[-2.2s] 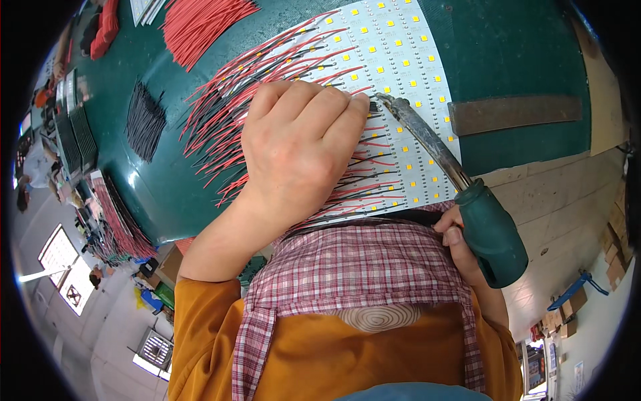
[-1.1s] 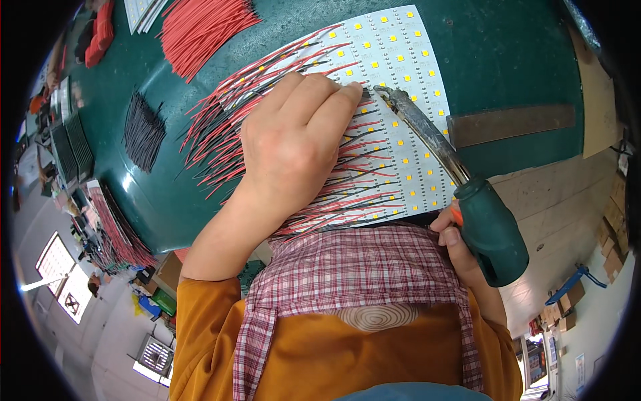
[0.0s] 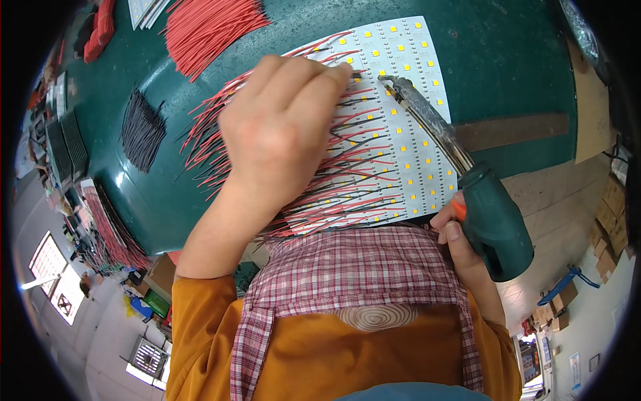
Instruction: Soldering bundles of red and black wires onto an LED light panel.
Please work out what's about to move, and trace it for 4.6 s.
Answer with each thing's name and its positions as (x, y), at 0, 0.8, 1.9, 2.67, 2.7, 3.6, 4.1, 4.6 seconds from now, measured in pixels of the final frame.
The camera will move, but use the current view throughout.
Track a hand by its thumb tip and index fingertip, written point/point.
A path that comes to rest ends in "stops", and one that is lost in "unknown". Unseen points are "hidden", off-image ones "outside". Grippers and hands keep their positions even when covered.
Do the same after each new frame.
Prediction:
green soldering gun: (478, 184) (486, 181) (486, 163) (485, 147) (485, 147) (498, 151) (492, 148) (498, 161)
small bunch of black wires: (355, 75) (364, 85) (367, 68) (363, 50) (363, 50) (347, 45) hidden hidden
left hand: (332, 94)/(346, 76) (344, 96)/(354, 83) (345, 87)/(355, 67) (340, 65)/(349, 49) (341, 66)/(350, 50) (321, 63)/(330, 46) (146, 104)/(149, 89) (280, 62)/(287, 56)
right hand: (439, 221)/(436, 220) (445, 223)/(443, 217) (444, 214)/(447, 195) (448, 201)/(451, 179) (448, 201)/(451, 181) (459, 200)/(464, 171) (455, 197)/(462, 166) (460, 206)/(467, 172)

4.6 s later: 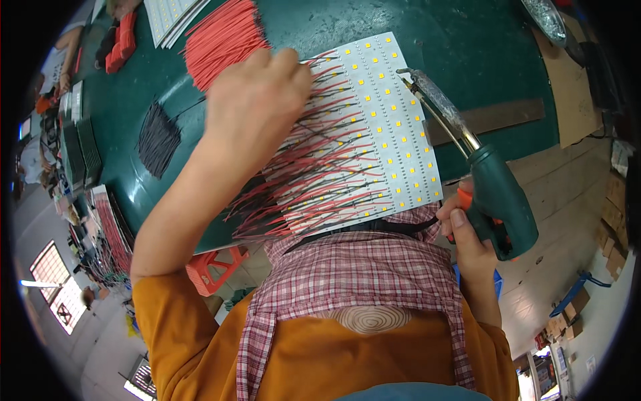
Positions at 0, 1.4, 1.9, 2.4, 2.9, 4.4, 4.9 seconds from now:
green soldering gun: (486, 165) (479, 156) (464, 149) (473, 151) (468, 164) (483, 164) (484, 164)
single black wire: (195, 105) (358, 78) (358, 76) (358, 73) (358, 75) hidden hidden
left hand: (280, 86)/(286, 81) (341, 100)/(350, 82) (339, 98)/(348, 81) (340, 97)/(348, 81) (335, 92)/(354, 79) (269, 65)/(283, 40) (357, 236)/(370, 223)
right hand: (453, 212)/(457, 179) (447, 208)/(453, 178) (439, 207)/(439, 186) (444, 204)/(447, 175) (439, 216)/(439, 199) (451, 210)/(455, 185) (452, 209)/(454, 183)

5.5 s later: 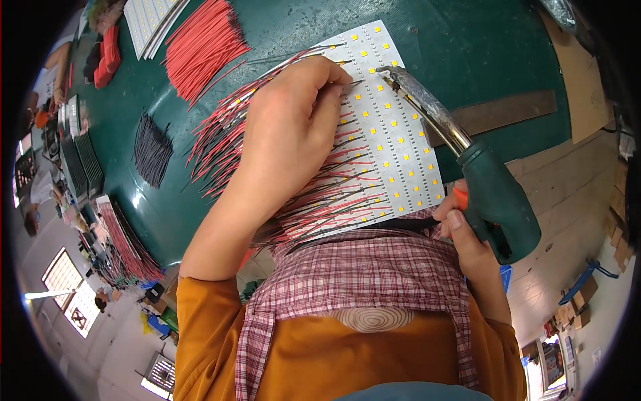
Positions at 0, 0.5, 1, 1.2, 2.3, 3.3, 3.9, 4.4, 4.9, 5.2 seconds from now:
green soldering gun: (478, 163) (473, 179) (470, 186) (475, 180) (477, 177) (492, 173) (481, 168) (476, 173) (471, 219) (465, 221)
small bunch of red wires: hidden hidden hidden hidden hidden hidden hidden hidden (373, 170) (376, 157)
left hand: (339, 91)/(339, 81) (348, 99)/(342, 96) (358, 102)/(351, 101) (356, 101)/(348, 99) (356, 102)/(351, 100) (201, 15)/(203, 7) (198, 6)/(196, 3) (211, 24)/(202, 26) (355, 170)/(363, 155) (363, 165)/(366, 155)
right hand: (449, 215)/(450, 180) (439, 221)/(436, 219) (438, 225)/(437, 219) (439, 224)/(437, 216) (442, 222)/(439, 214) (457, 215)/(461, 186) (449, 209)/(453, 182) (438, 214)/(445, 186) (443, 247)/(444, 232) (435, 246)/(438, 235)

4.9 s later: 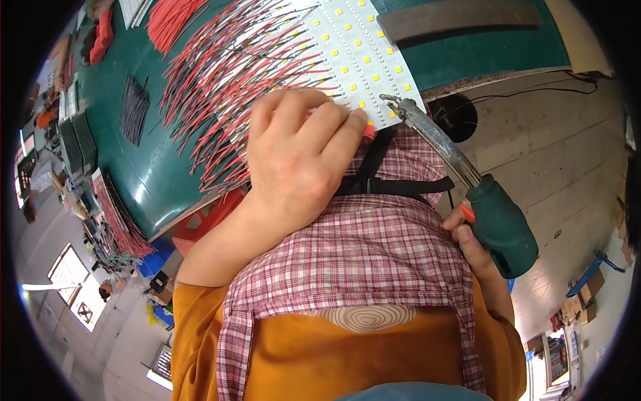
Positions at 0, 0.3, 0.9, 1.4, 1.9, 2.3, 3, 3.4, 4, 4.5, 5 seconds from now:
small bunch of red wires: (368, 130) (371, 115) (369, 122) (370, 120) (370, 122) (370, 123) (358, 133) (317, 144) (269, 88) (351, 107) (365, 109)
left hand: (346, 131)/(354, 112) (356, 126)/(358, 113) (357, 129)/(358, 121) (359, 130)/(360, 120) (356, 131)/(359, 121) (356, 132)/(359, 120) (337, 142)/(347, 129) (294, 151)/(300, 136) (252, 106)/(261, 89) (326, 120)/(336, 104) (346, 119)/(351, 105)
right hand: (453, 226)/(454, 208) (442, 225)/(445, 212) (442, 228)/(444, 215) (445, 228)/(444, 219) (441, 228)/(441, 225) (448, 232)/(446, 223) (452, 226)/(451, 212) (452, 222)/(450, 209) (450, 229)/(449, 203) (450, 228)/(450, 212) (443, 226)/(445, 217)

